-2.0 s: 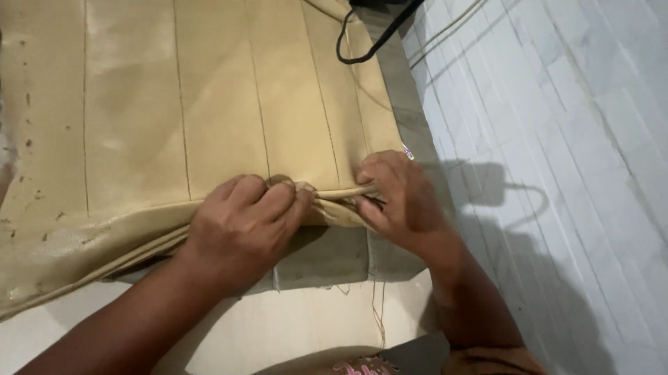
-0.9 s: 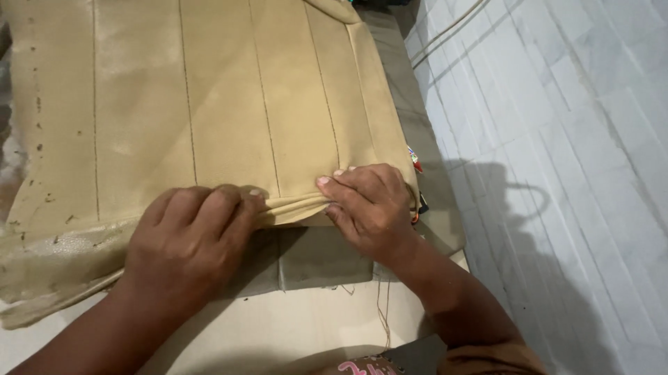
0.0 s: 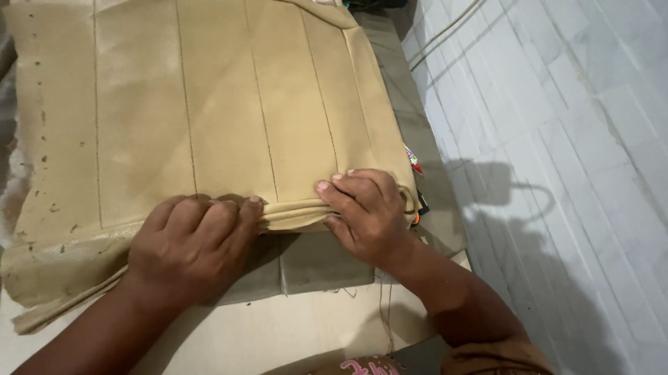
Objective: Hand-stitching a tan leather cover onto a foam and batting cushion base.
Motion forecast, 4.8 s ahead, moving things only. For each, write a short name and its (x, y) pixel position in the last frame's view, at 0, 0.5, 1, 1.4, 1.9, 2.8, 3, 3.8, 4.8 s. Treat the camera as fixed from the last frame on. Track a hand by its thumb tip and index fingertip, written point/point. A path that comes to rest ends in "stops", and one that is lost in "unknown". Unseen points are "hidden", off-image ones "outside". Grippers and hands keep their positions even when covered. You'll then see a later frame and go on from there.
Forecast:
left hand: (259, 209)/(257, 205) (264, 210)/(249, 208) (267, 216)/(247, 212) (264, 213)/(235, 219) (198, 223)/(220, 206) (147, 270)/(157, 278) (156, 265)/(169, 257) (135, 245)/(142, 231) (245, 215)/(233, 210)
right hand: (322, 218)/(321, 186) (322, 215)/(323, 186) (325, 205)/(320, 186) (270, 223)/(276, 189) (258, 231)/(267, 190) (203, 285)/(184, 221) (189, 254)/(195, 211) (228, 271)/(228, 205) (323, 202)/(312, 194)

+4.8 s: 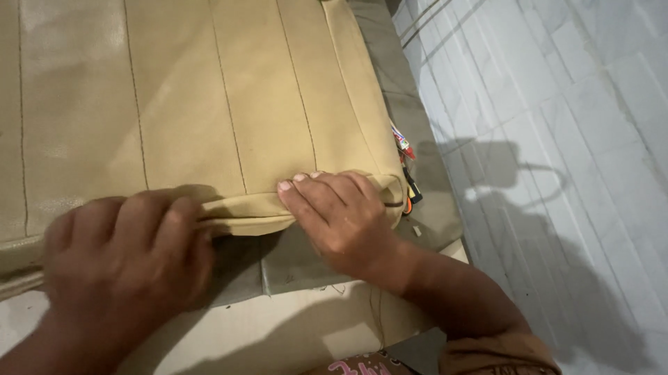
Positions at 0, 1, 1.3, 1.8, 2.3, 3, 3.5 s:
tan leather cover: (167, 106) (171, 92) (174, 94) (169, 92) (171, 94) (163, 87) (148, 128)
left hand: (207, 216)/(193, 210) (298, 201)/(274, 186) (300, 202)/(275, 188) (298, 200)/(272, 189) (298, 203)/(266, 198) (194, 215)/(172, 194) (215, 258)/(221, 263)
right hand: (296, 198)/(284, 189) (297, 204)/(306, 186) (295, 204)/(307, 185) (297, 204)/(306, 186) (311, 195)/(313, 172) (322, 162)/(311, 156) (307, 193)/(296, 151)

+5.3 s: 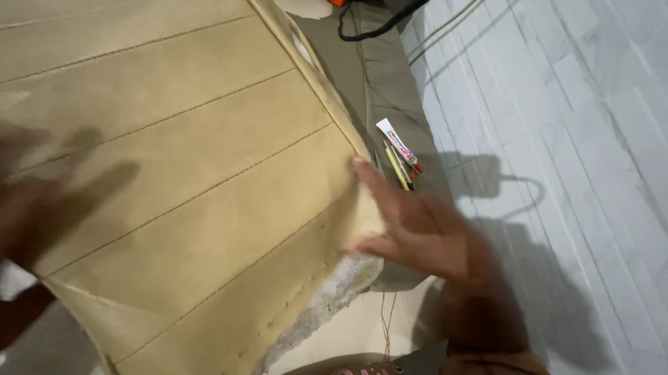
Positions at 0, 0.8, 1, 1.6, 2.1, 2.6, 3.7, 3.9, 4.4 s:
tan leather cover: (183, 161) (177, 143) (169, 139) (168, 141) (163, 143) (165, 147) (165, 146) (166, 149) (166, 155)
white batting sheet: (329, 297) (289, 287) (289, 287) (255, 303) (271, 271) (122, 320) (204, 276) stops
left hand: (111, 261)/(122, 164) (260, 267)/(241, 185) (168, 226)/(207, 191) (236, 270)/(277, 242) (248, 264)/(245, 253) (272, 254)/(299, 229) (289, 213)/(278, 215) (293, 213)/(275, 217) (282, 220)/(283, 212)
right hand: (357, 251)/(361, 162) (288, 255)/(299, 193) (316, 210)/(294, 187) (263, 308)/(262, 289) (276, 305)/(290, 245) (308, 229)/(315, 249) (352, 207)/(316, 186) (346, 199)/(315, 189) (316, 214)/(299, 191)

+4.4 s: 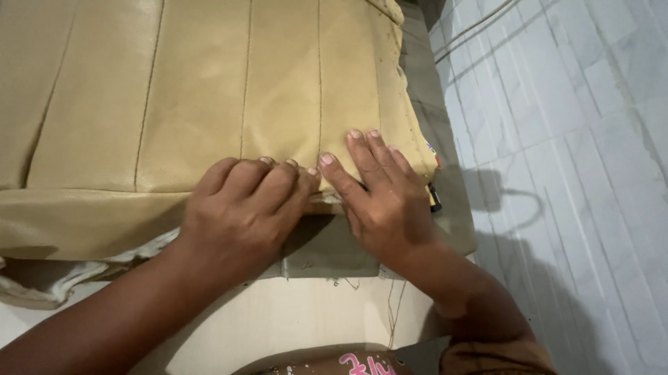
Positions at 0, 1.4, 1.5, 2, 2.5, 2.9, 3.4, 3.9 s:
tan leather cover: (204, 104) (203, 97) (202, 96) (208, 97) (205, 96) (198, 85) stops
left hand: (309, 181)/(311, 173) (194, 273)/(188, 213) (199, 280)/(181, 222) (190, 232)/(168, 226) (308, 200)/(327, 159) (302, 177)/(317, 154) (315, 182)/(316, 159) (320, 195)/(310, 167)
right hand: (340, 185)/(325, 160) (300, 209)/(302, 171) (298, 208)/(302, 170) (303, 184)/(303, 172) (320, 200)/(319, 161) (369, 175)/(352, 143) (386, 187)/(366, 144) (360, 182)/(353, 152)

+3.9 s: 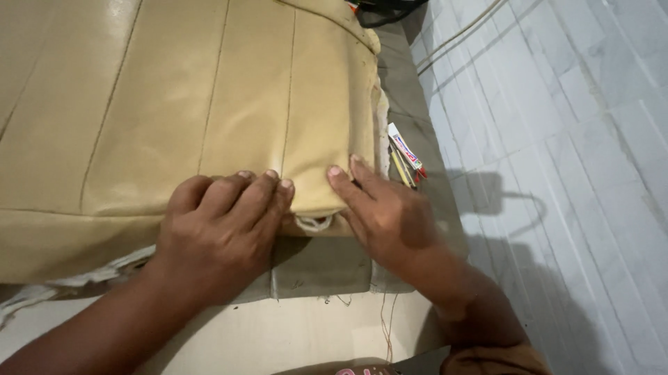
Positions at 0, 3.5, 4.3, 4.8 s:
tan leather cover: (172, 115) (225, 87) (230, 72) (236, 57)
right hand: (342, 198)/(333, 170) (407, 122)/(401, 120) (458, 109)/(456, 127) (326, 243)/(322, 166)

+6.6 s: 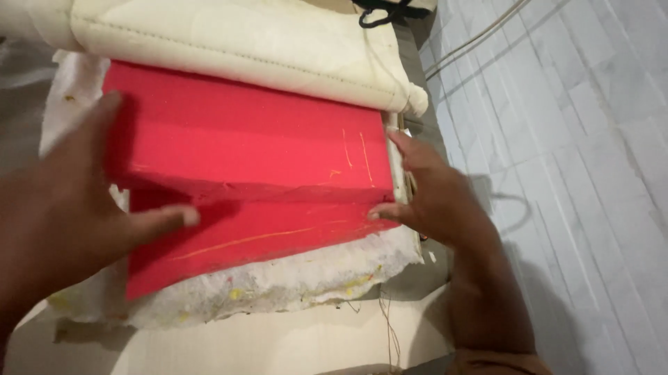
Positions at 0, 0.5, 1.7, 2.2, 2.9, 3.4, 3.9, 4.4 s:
tan leather cover: (230, 42) (230, 42) (230, 42) (230, 42) (230, 42) (230, 42) (227, 41) (253, 72)
thick red foam block: (248, 141) (268, 149) (269, 143) (267, 136) (267, 136) (279, 137) (276, 140) (248, 169)
thin red foam sheet: (256, 234) (256, 234) (256, 234) (244, 228) (221, 224) (276, 224) stops
left hand: (195, 224)/(130, 100) (181, 222)/(127, 89) (179, 174)/(131, 107) (211, 299)/(222, 299) (232, 301)/(251, 289) (270, 183)/(262, 135) (267, 181)/(255, 134) (209, 159)/(161, 91)
right hand: (370, 219)/(393, 133) (393, 170)/(380, 145) (282, 280)/(273, 247) (282, 264)/(249, 262) (258, 248)/(223, 245) (310, 209)/(318, 140) (391, 81)/(414, 43) (377, 170)/(385, 149)

